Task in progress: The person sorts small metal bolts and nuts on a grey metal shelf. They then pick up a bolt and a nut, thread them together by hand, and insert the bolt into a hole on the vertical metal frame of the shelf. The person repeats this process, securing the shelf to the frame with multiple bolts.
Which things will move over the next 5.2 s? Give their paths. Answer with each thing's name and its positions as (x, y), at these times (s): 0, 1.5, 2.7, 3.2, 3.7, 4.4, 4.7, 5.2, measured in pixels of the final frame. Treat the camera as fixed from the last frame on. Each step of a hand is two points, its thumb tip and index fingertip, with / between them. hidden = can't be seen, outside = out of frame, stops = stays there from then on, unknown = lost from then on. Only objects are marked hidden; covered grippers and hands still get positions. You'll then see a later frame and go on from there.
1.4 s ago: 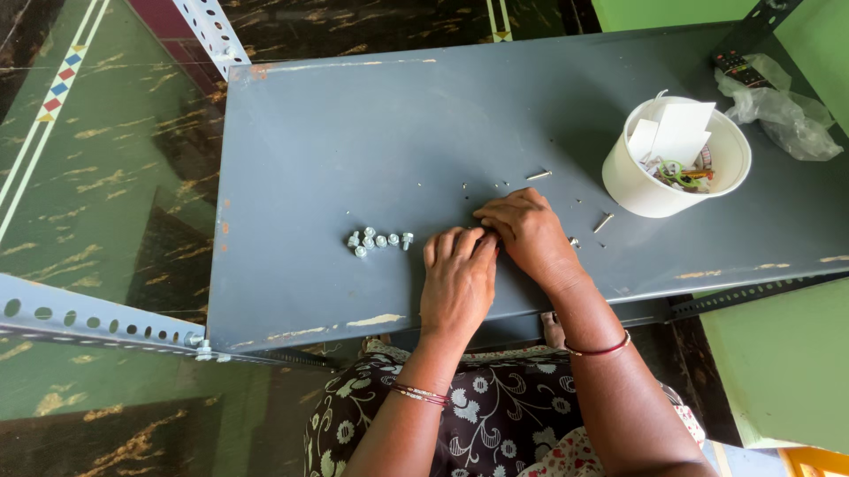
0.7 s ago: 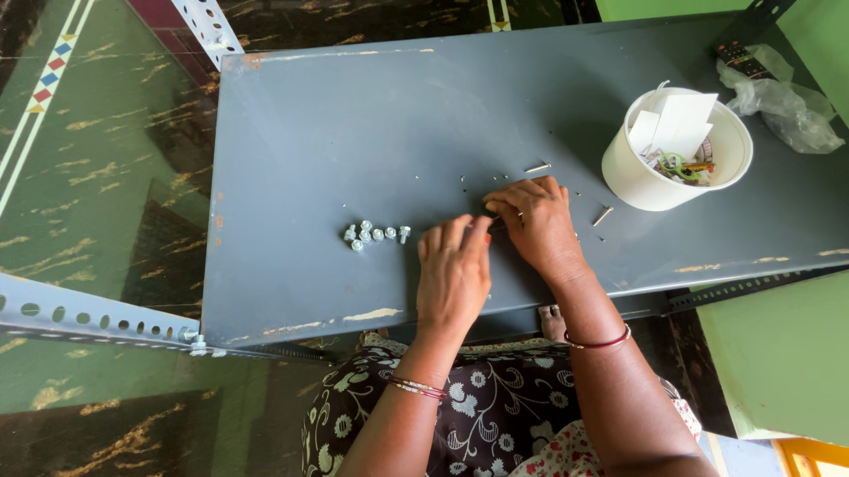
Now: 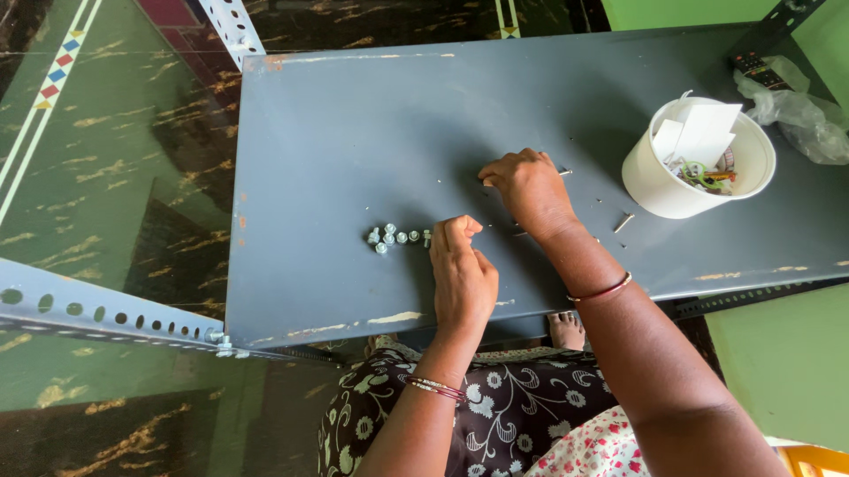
right hand: (488, 180)/(486, 176) (486, 195)/(486, 189) (585, 137)/(579, 134) (580, 125)/(584, 123) (588, 130)/(584, 135) (609, 156)/(600, 165) (584, 182)/(574, 191) (704, 148)/(678, 159)

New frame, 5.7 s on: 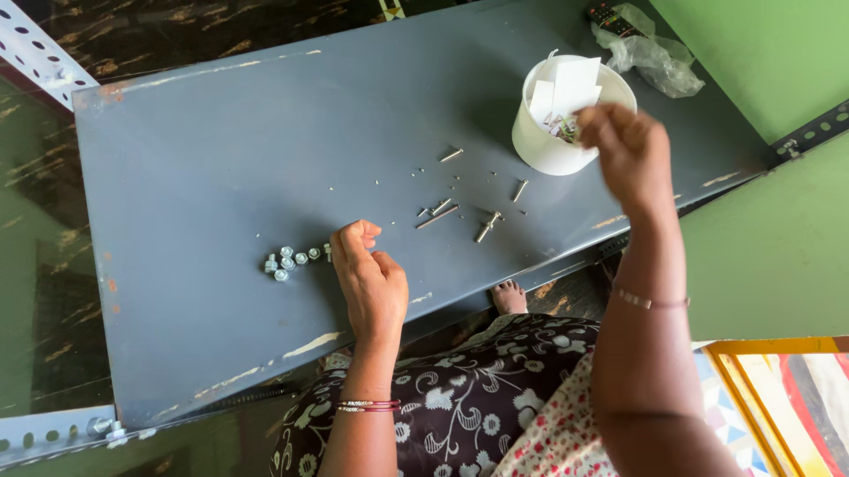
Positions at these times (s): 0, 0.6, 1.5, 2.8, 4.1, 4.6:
left hand: (374, 257)/(372, 230) (373, 257)/(373, 230) (374, 257)/(377, 230) (387, 231)/(382, 216) (387, 239)/(379, 221) (386, 240)/(380, 223)
right hand: (585, 113)/(574, 121) (533, 212)/(523, 205) (533, 169)/(531, 161) (496, 173)/(497, 168) (455, 185)/(457, 174) (455, 183)/(457, 177)

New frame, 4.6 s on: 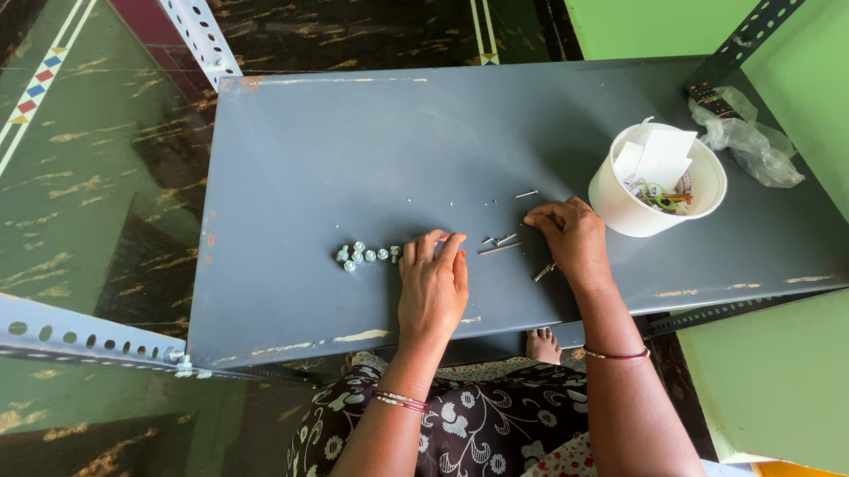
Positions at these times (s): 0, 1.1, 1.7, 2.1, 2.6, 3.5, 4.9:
right hand: (533, 219)/(535, 213) (516, 194)/(518, 190) (499, 204)/(500, 200) (544, 188)/(538, 198) (522, 231)/(523, 221) (570, 206)/(565, 220) (513, 234)/(516, 228)

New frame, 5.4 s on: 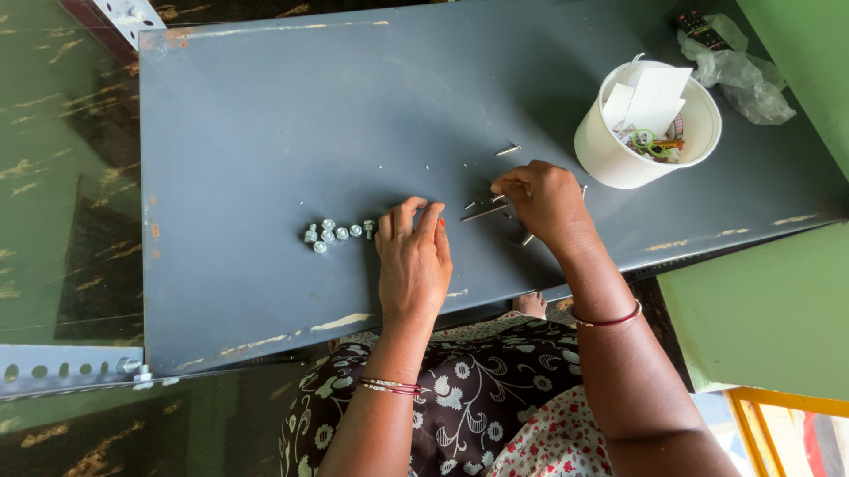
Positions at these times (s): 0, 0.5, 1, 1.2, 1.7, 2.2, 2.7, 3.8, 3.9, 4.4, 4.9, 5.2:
right hand: (498, 186)/(499, 181) (514, 192)/(510, 184) (642, 138)/(649, 123) (580, 161)/(581, 151) (499, 200)/(499, 193) (539, 159)/(528, 165) (477, 206)/(479, 198) (490, 204)/(493, 198) (492, 201)/(493, 197) (529, 167)/(521, 173) (508, 219)/(507, 214) (511, 208)/(511, 205)

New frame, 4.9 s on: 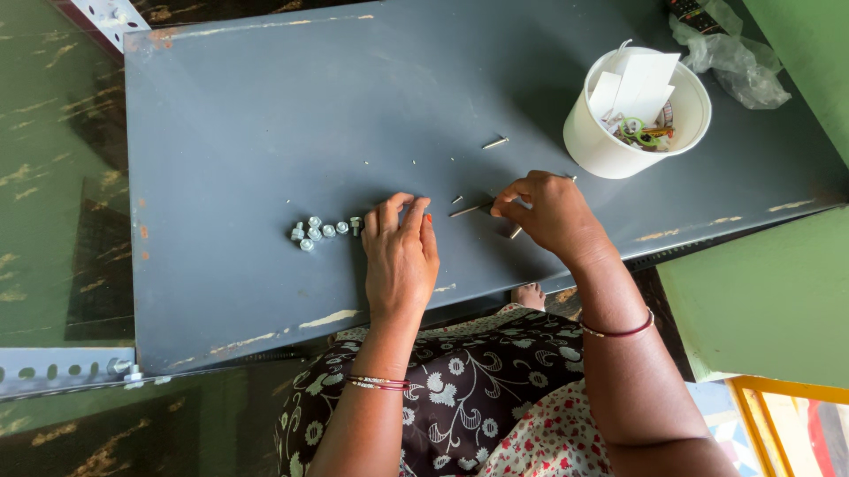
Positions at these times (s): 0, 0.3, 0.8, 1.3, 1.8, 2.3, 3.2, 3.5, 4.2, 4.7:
tiny silver screw: (456, 199) (456, 199) (456, 199) (500, 173) hidden hidden hidden hidden hidden hidden
right hand: (500, 209)/(499, 204) (502, 199)/(503, 195) (473, 192)/(471, 183) (510, 176)/(505, 170) (645, 109)/(633, 112) (578, 182)/(591, 179) (621, 151)/(622, 139) (543, 216)/(545, 210) (542, 212)/(547, 206) (626, 136)/(639, 123)

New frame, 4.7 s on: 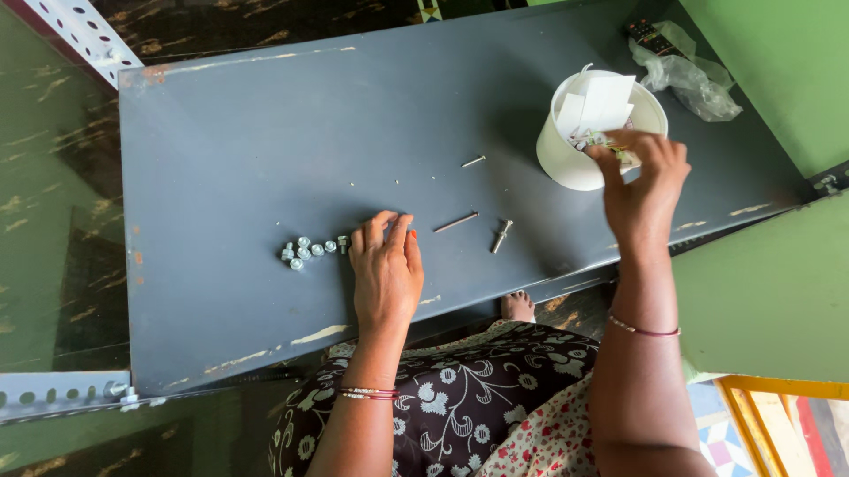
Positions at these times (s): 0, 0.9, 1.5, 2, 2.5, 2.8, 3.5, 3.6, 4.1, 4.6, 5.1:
cluster of short silver bolts and nuts: (310, 250) (310, 250) (310, 250) (310, 250) (310, 250) (310, 250) (310, 250) (310, 250) (332, 243) (330, 235) (355, 243)
slim silver screw: (474, 160) (451, 235) hidden hidden hidden hidden hidden hidden hidden hidden hidden
long thin metal nail: (455, 221) (455, 221) (462, 219) (583, 124) (584, 142) stops
left hand: (411, 235)/(407, 219) (413, 239)/(405, 221) (412, 237)/(406, 220) (413, 238)/(407, 220) (407, 239)/(401, 207) (413, 237)/(405, 209) (375, 235)/(376, 209) (348, 239)/(332, 211) (340, 252)/(342, 230) (329, 254)/(345, 225) (368, 251)/(389, 231)
right hand: (594, 153)/(604, 142) (463, 229)/(461, 220) (468, 226)/(469, 214) (594, 145)/(600, 128) (510, 239)/(503, 226) (572, 174)/(571, 159) (532, 185)/(531, 175) (515, 192)/(513, 182) (474, 222)/(469, 214) (449, 241)/(446, 232) (426, 258)/(422, 241)

